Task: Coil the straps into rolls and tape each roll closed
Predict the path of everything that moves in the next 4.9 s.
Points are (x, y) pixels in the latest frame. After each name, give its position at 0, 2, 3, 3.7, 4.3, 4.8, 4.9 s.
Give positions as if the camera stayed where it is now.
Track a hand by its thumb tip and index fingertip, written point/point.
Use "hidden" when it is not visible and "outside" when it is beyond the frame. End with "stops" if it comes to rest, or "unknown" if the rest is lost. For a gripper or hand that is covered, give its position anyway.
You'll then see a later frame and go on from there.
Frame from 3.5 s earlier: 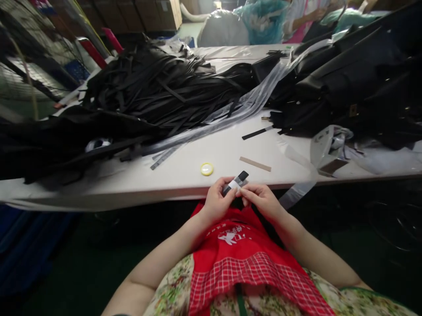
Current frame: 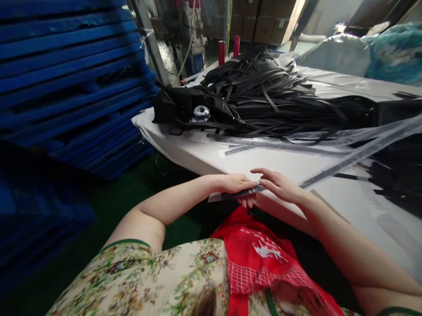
black strap in clear plastic sleeve: (330, 171) (124, 263) (189, 178) (190, 176) (189, 174) (194, 168) (185, 170)
left hand: (261, 185)/(253, 202) (105, 196)/(123, 203) (183, 162)/(198, 178) (176, 158)/(203, 174) (182, 156)/(194, 182) (188, 167)/(189, 184) (180, 158)/(185, 187)
right hand: (258, 185)/(250, 174) (189, 212)/(181, 200) (190, 190)/(186, 185) (188, 191)/(183, 187) (198, 182)/(191, 169) (200, 173)/(201, 175) (198, 174)/(200, 167)

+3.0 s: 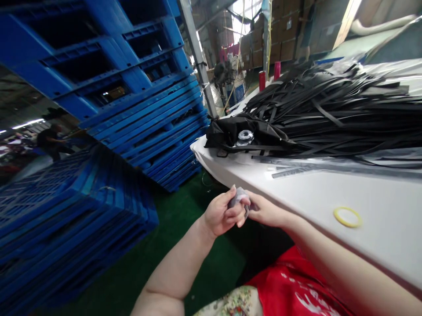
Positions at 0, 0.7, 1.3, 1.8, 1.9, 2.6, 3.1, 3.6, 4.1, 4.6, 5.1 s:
black strap in clear plastic sleeve: (240, 201) (242, 200) (241, 197) (245, 191) (236, 193) (228, 170) (252, 204) (333, 265) (358, 300) stops
left hand: (237, 186)/(250, 203) (232, 183)/(256, 200) (235, 180)/(247, 207) (240, 191)/(240, 207) (233, 181)/(236, 210) (239, 169)/(238, 171) (256, 186)/(256, 213) (322, 234)/(323, 226) (371, 281)/(367, 292) (373, 275)/(369, 291) (374, 275)/(370, 291)
right hand: (240, 213)/(236, 207) (239, 214)/(233, 209) (248, 206)/(241, 191) (251, 197)/(251, 199) (249, 198)/(249, 190) (245, 198)/(236, 207) (267, 199)/(266, 206) (332, 268)/(326, 267) outside outside outside

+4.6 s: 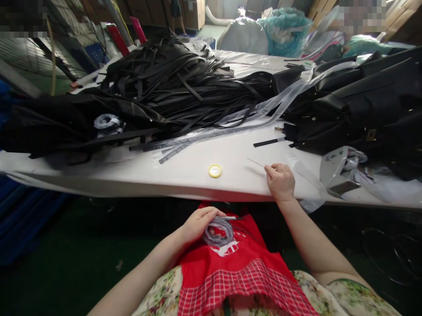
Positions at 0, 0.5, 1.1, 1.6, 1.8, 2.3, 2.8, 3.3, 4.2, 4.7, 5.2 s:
short paper strip: (260, 165) (258, 171) (257, 170) (258, 170) (259, 166) (264, 156) (248, 177) (221, 211) (221, 223) (215, 222) (207, 222)
left hand: (220, 210)/(224, 218) (222, 208)/(226, 217) (222, 209)/(226, 217) (224, 208)/(226, 216) (223, 209)/(226, 216) (221, 209)/(226, 216) (224, 207)/(228, 218) (225, 220)/(226, 222) (220, 229)/(223, 231) (217, 222)/(218, 226) (215, 216)/(214, 224)
right hand: (266, 173)/(263, 171) (263, 175)/(262, 175) (263, 175)/(263, 176) (263, 174)/(263, 174) (264, 171)/(264, 171) (267, 165)/(265, 169) (223, 229)/(230, 233) (220, 212)/(227, 214) (218, 215)/(218, 217) (220, 209)/(221, 213) (215, 220)/(219, 220)

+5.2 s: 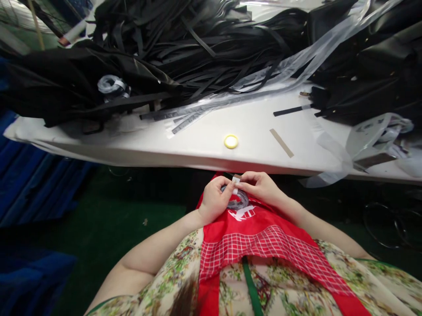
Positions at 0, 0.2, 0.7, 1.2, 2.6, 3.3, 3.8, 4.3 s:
black strap in clear plastic sleeve: (237, 198) (238, 197) (240, 199) (237, 181) (268, 170) (260, 160) (259, 157) (87, 65)
short paper strip: (235, 184) (238, 184) (243, 190) (240, 173) (278, 170) (265, 158) (262, 163) hidden
left hand: (235, 182)/(233, 190) (237, 182)/(233, 188) (242, 196)/(242, 194) (244, 173)/(247, 167) (284, 170)/(275, 164) (268, 160)/(263, 153) (273, 172)/(265, 153) (120, 78)/(109, 67)
right hand: (236, 186)/(238, 187) (239, 188)/(239, 187) (242, 189)/(243, 187) (251, 188)/(238, 174) (363, 161)/(356, 163) (270, 166)/(267, 173) (250, 167)/(248, 165) (246, 163)/(249, 172)

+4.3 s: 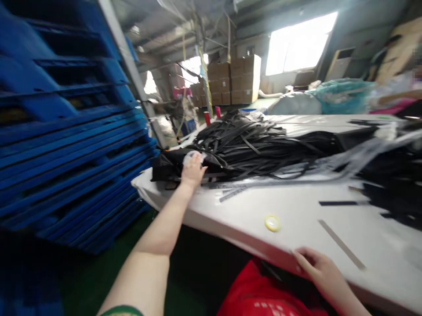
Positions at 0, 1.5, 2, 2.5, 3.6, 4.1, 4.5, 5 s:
black strap in clear plastic sleeve: hidden (323, 218) (243, 203) (191, 263) (196, 288) (200, 279) (195, 250) (193, 244)
left hand: (208, 170)/(205, 165) (276, 278)/(261, 287) unknown
right hand: (294, 257)/(300, 273) (291, 229)/(287, 210) (292, 156)/(278, 162) (202, 241)/(199, 254) (195, 285)/(193, 258) (199, 276)/(198, 255) (197, 274)/(196, 262) (194, 215)/(201, 226)

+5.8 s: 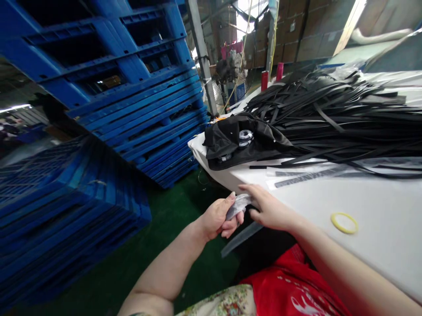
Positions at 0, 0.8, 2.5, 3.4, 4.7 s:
black strap in clear plastic sleeve: (240, 206) (237, 202) (270, 219) (368, 315) outside
left hand: (234, 192)/(243, 220) (231, 177)/(245, 203) (264, 193)/(278, 223) (380, 292)/(373, 305) (392, 313)/(387, 315)

